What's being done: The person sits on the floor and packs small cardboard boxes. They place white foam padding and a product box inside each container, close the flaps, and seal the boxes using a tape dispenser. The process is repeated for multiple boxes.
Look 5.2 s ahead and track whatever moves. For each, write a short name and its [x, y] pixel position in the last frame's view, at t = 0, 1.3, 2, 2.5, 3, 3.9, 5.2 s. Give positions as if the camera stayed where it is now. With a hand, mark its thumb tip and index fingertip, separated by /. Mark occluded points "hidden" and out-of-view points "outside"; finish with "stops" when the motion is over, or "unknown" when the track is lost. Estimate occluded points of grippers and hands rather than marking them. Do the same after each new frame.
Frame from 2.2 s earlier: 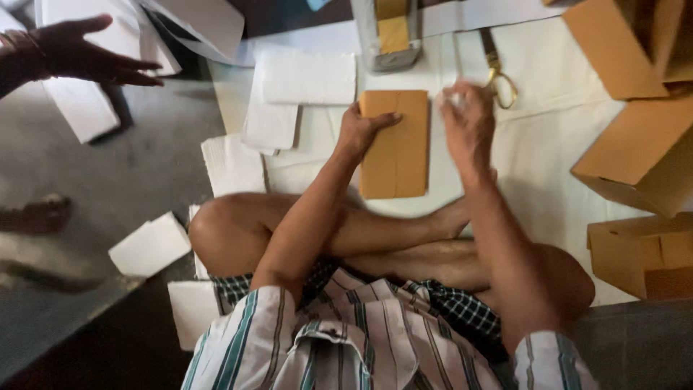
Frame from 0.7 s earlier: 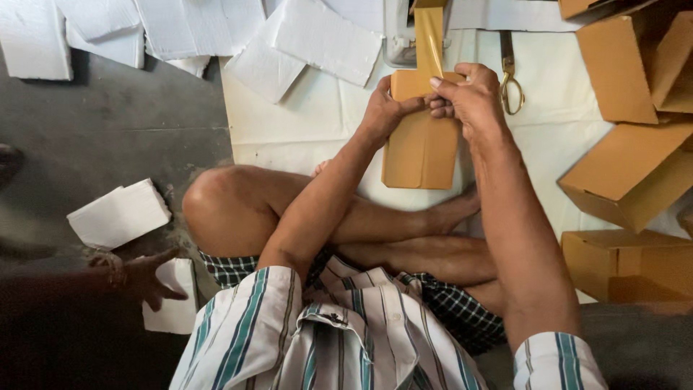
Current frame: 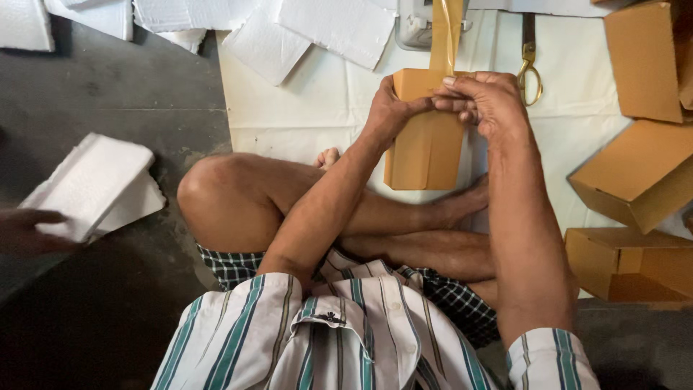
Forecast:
small closed brown cardboard box: [426, 131] [430, 126] [431, 133] [429, 124] [426, 116] [425, 123] [411, 147]
strip of brown packing tape: [445, 41] [444, 54] [446, 43] [449, 30] [446, 36] [445, 38] [427, 71]
left hand: [429, 101]/[408, 79] [438, 102]/[414, 79] [377, 44]/[420, 67] outside/[453, 19] [435, 135]/[410, 77] [429, 137]/[403, 101] [361, 27]/[415, 80]
right hand: [453, 81]/[451, 85] [444, 90]/[488, 69] [438, 91]/[446, 75] [421, 115]/[456, 79] [425, 128]/[460, 79] [422, 87]/[429, 97] [439, 126]/[426, 125]

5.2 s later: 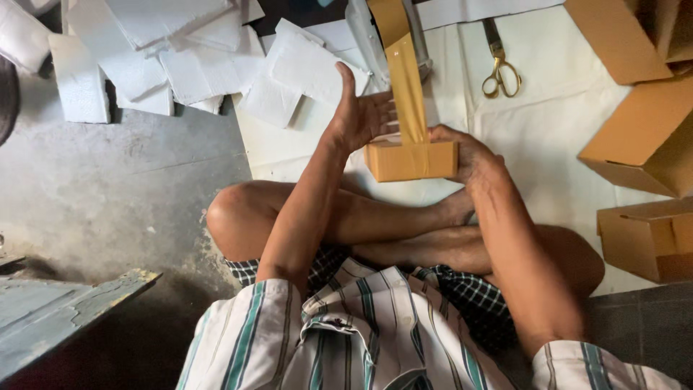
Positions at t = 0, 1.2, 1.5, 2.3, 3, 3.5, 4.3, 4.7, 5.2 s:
small closed brown cardboard box: [413, 159] [405, 146] [409, 140] [418, 142] [421, 142] [412, 147] stops
strip of brown packing tape: [407, 89] [400, 103] [403, 105] [410, 124] [412, 128] [415, 125] [404, 125] stops
left hand: [334, 67]/[401, 97] [378, 99]/[376, 96] [371, 95]/[376, 91] [371, 100]/[376, 96] [375, 100]/[385, 94] [364, 99]/[368, 100] [401, 87]/[398, 107] [395, 93]/[394, 105] [398, 96]/[394, 104]
right hand: [435, 135]/[423, 136] [435, 135]/[436, 102] [436, 130]/[436, 100] [459, 196]/[468, 169] [461, 178]/[457, 158] [454, 174]/[444, 159] [441, 180]/[433, 164] stops

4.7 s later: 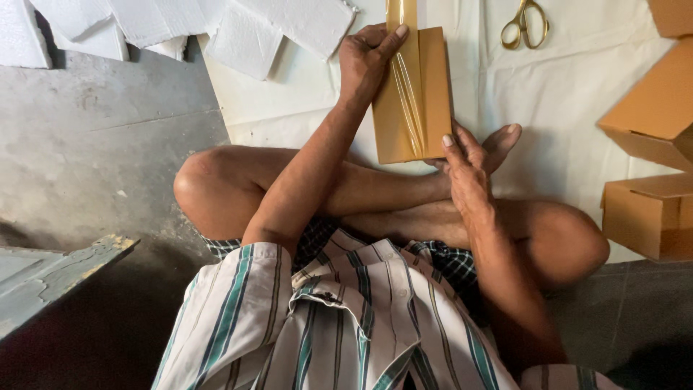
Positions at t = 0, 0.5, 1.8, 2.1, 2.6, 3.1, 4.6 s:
small closed brown cardboard box: [413, 96] [414, 96] [416, 104] [414, 104] [411, 102] [416, 105] [413, 81]
strip of brown packing tape: [405, 67] [407, 73] [413, 80] [413, 77] [408, 52] [412, 31] outside
left hand: [402, 30]/[399, 45] [404, 35]/[399, 44] [411, 39]/[397, 53] [407, 35]/[395, 55] [402, 36]/[395, 53] [394, 34]/[394, 52] [419, 75]/[387, 51]
right hand: [446, 135]/[442, 116] [448, 134]/[443, 117] [410, 124]/[442, 113] [400, 67]/[442, 67] [397, 140]/[431, 90] [355, 117]/[401, 47] [399, 15]/[419, 27]

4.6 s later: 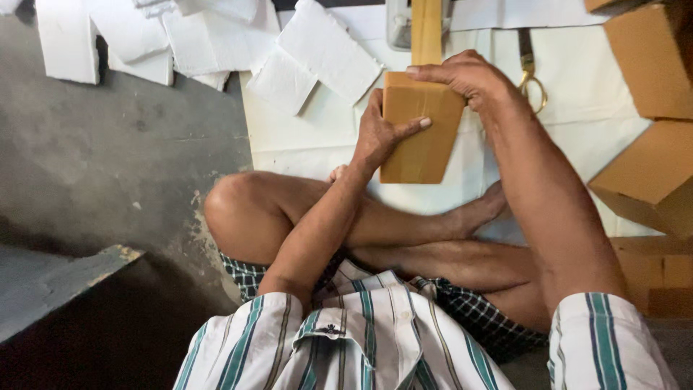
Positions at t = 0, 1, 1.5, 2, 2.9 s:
small closed brown cardboard box: [420, 127] [427, 124] [418, 149] [421, 149] [430, 149]
strip of brown packing tape: [427, 35] [438, 30] [430, 54] [433, 52] [435, 75]
left hand: [426, 122]/[399, 100] [363, 26]/[432, 34] [421, 156]/[406, 111] [424, 160]/[406, 123] [362, 75]/[421, 91]
right hand: [412, 72]/[427, 84] [435, 134]/[456, 83] [435, 156]/[447, 112] [424, 100]/[431, 114] [455, 125]/[432, 129]

